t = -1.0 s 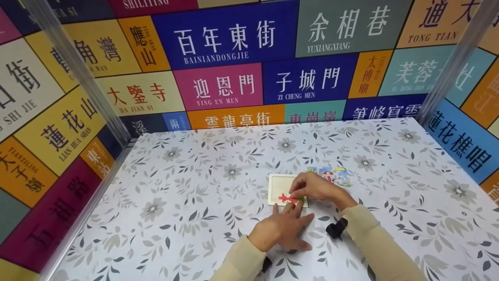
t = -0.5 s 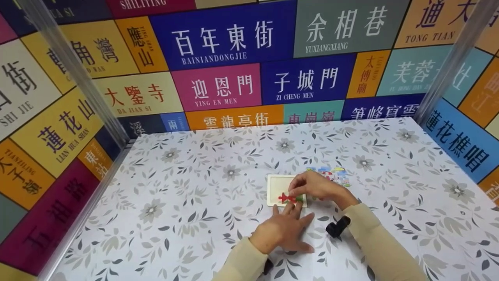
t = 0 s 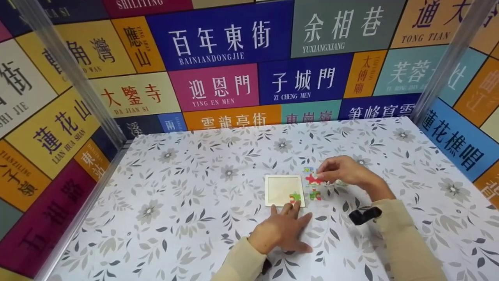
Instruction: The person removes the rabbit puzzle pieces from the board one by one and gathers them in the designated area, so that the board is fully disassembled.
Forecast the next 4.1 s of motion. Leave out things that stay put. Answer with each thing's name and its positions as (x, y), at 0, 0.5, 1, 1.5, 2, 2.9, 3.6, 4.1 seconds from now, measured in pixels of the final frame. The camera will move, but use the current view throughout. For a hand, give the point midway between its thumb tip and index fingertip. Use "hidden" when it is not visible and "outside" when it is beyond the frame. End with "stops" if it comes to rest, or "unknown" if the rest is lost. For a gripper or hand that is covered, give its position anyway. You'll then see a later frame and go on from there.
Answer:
red puzzle piece: (313, 180) (330, 193) (329, 195) stops
green and red corner puzzle piece: (296, 197) (296, 197) (296, 197) (296, 197) (296, 197) (295, 197) (311, 190) (346, 191)
right hand: (322, 172) (338, 184) (339, 187) (317, 183) (305, 184) (300, 192) (314, 180) (351, 182)

